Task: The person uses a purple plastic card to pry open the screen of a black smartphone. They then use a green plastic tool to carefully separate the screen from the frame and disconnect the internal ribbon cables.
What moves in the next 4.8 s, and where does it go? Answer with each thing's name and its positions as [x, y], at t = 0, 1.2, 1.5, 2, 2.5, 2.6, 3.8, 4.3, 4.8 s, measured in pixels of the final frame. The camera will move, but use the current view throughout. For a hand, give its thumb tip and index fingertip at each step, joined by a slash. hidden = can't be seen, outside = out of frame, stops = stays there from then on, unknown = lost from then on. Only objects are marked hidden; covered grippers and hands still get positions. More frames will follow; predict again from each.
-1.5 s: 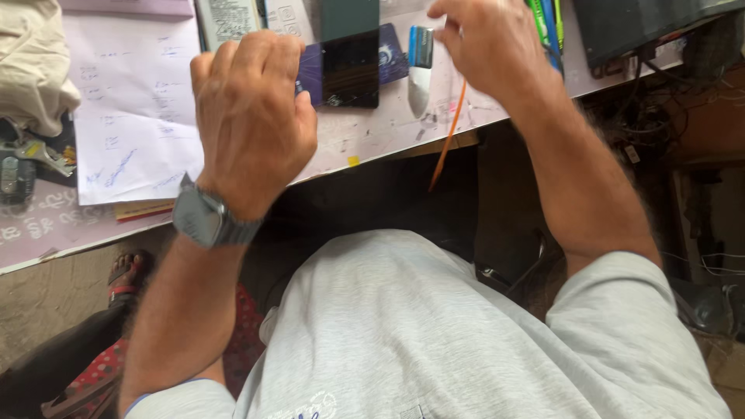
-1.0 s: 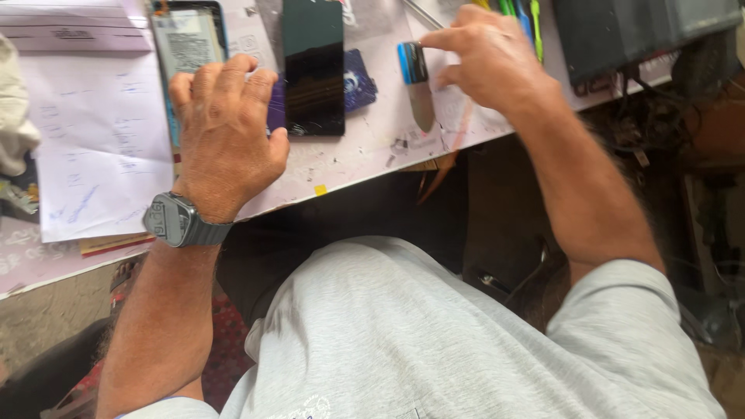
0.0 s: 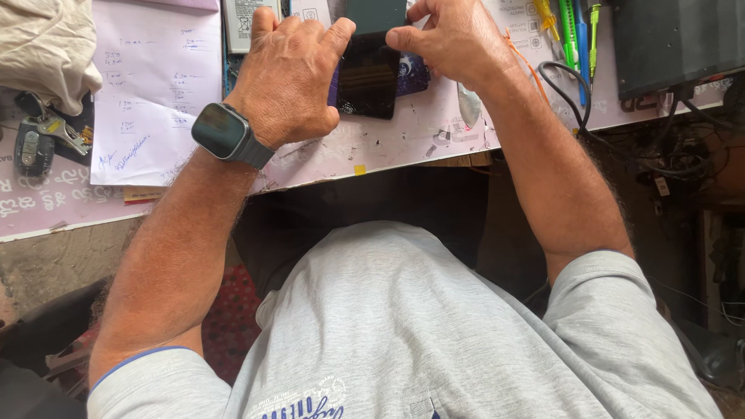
black smartphone: [374, 49] [398, 32] [406, 26] [347, 13] [337, 39] [337, 43] hidden [310, 61] hidden
purple plastic card: [407, 73] [404, 66] [402, 64] [363, 49] [340, 100] [339, 102] [337, 65] [341, 69] [333, 82]
left hand: [319, 105]/[345, 27] [375, 96]/[327, 3] outside outside outside outside unknown

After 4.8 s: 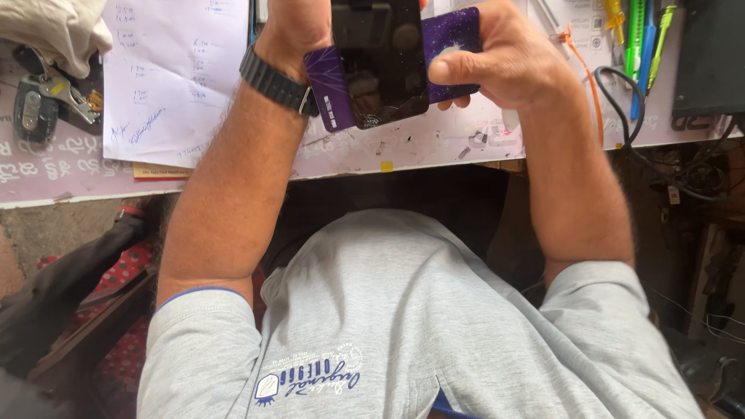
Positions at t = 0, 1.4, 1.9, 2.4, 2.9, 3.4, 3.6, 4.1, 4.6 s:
black smartphone: hidden [384, 45] [364, 41] [362, 47] [370, 53] [369, 53] [379, 56] [375, 51] [368, 58]
purple plastic card: [402, 68] [454, 67] [443, 59] [443, 74] [441, 80] [441, 77] [447, 83] [443, 78] [437, 81]
right hand: [437, 65]/[435, 63] [446, 61]/[449, 71] [447, 57]/[436, 67] [455, 99]/[461, 73] [440, 87]/[440, 66] [441, 93]/[450, 83] [437, 97]/[444, 83] [428, 95]/[427, 78] [432, 98]/[432, 82]

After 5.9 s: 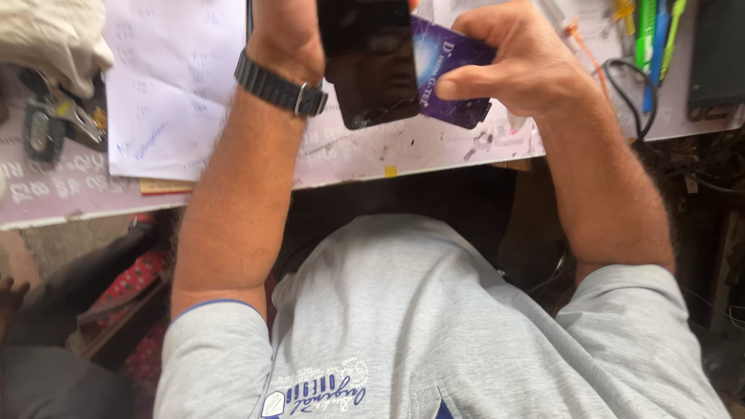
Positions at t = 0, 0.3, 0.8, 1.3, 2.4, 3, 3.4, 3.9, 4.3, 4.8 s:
black smartphone: [371, 14] outside outside [449, 19] outside outside outside outside outside outside
purple plastic card: [442, 70] [490, 18] outside outside outside outside outside outside outside outside
right hand: [451, 87]/[450, 69] [563, 45]/[493, 6] outside outside [416, 59]/outside [459, 47]/outside [483, 18]/outside outside outside [448, 83]/outside

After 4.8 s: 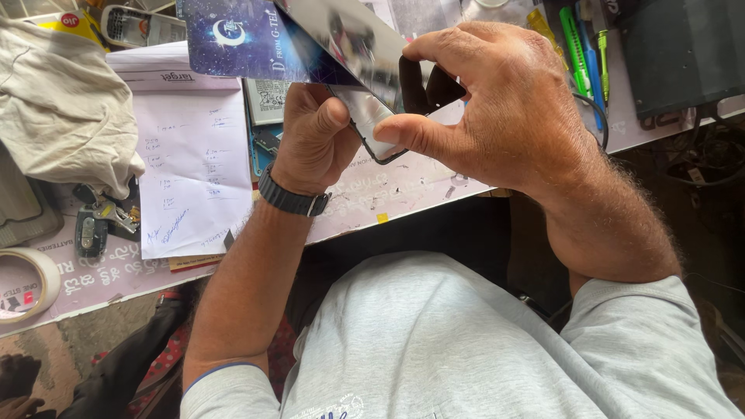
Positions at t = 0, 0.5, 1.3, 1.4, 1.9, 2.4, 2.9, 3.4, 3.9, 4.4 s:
black smartphone: [355, 68] [358, 76] [320, 33] [303, 35] [288, 34] [293, 46] [360, 87] [396, 115] [367, 94] [359, 90]
purple plastic card: [256, 41] [255, 52] [364, 93] [455, 139] [402, 94] stops
left hand: [337, 106]/[361, 67] [346, 111]/[356, 44] [369, 57]/outside [345, 52]/outside [285, 68]/[278, 0] [276, 84]/[289, 0] [186, 43]/outside [355, 82]/[418, 99] [327, 31]/[398, 74] [316, 41]/[380, 72]
right hand: [380, 141]/[423, 51] [378, 169]/[400, 67] [363, 93]/[361, 74] [406, 108]/[400, 92] [443, 59]/[424, 36] [378, 107]/[361, 51] [454, 79]/[417, 36] [439, 51]/[390, 15] [411, 52]/[404, 28] [409, 67]/[417, 62]

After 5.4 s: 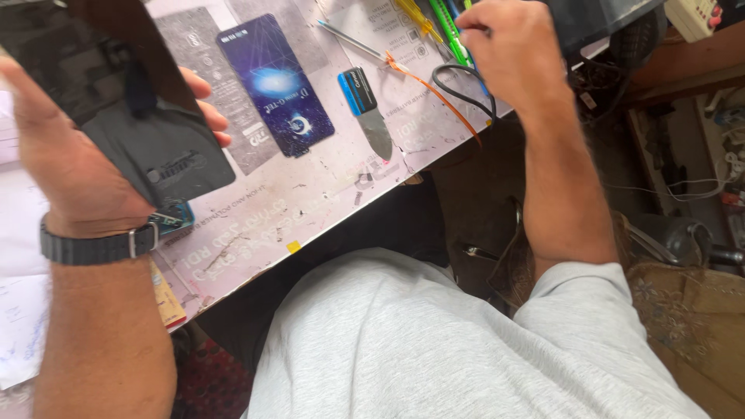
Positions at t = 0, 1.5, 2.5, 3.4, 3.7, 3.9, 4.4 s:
black smartphone: [116, 87] [113, 132] [182, 149] [128, 152] [127, 150] [121, 144] [124, 142]
green utility knife: [449, 29] [128, 49] [269, 71] [75, 81] [116, 102] [103, 99] [102, 83]
left hand: [10, 99]/[158, 86] outside/[131, 75] [129, 166]/[197, 121] outside/[164, 105] outside/[159, 99] outside/[163, 106] outside/[171, 105]
right hand: [468, 32]/[465, 20] [259, 85]/[225, 58] [348, 112]/[332, 78] [227, 128]/[223, 112] [228, 128]/[215, 122] [216, 134]/[189, 128] [224, 124]/[182, 114]

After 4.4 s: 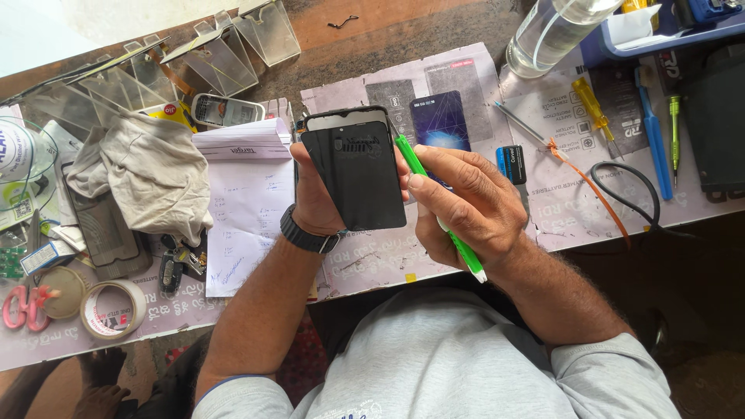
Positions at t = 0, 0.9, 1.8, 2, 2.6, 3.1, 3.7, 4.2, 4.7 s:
black smartphone: [354, 168] [357, 176] [367, 180] [370, 184] [384, 186] [393, 192] stops
green utility knife: [439, 205] [457, 228] [477, 222] [496, 218] [513, 214] [540, 209] [546, 200] [551, 179] [560, 188]
left hand: [286, 149]/[391, 148] [288, 174]/[398, 172] [315, 185]/[398, 153] [340, 188]/[392, 164] [336, 195]/[388, 181] [349, 205]/[396, 187] [352, 204]/[398, 184] [353, 209]/[401, 189] [354, 207]/[403, 181]
right hand: [430, 183]/[413, 175] [435, 204]/[433, 207] [447, 201]/[447, 202] [464, 202]/[473, 193] [473, 205]/[476, 197] [495, 206]/[493, 191] [498, 196]/[495, 184] [502, 189]/[496, 172] [511, 189]/[507, 175]

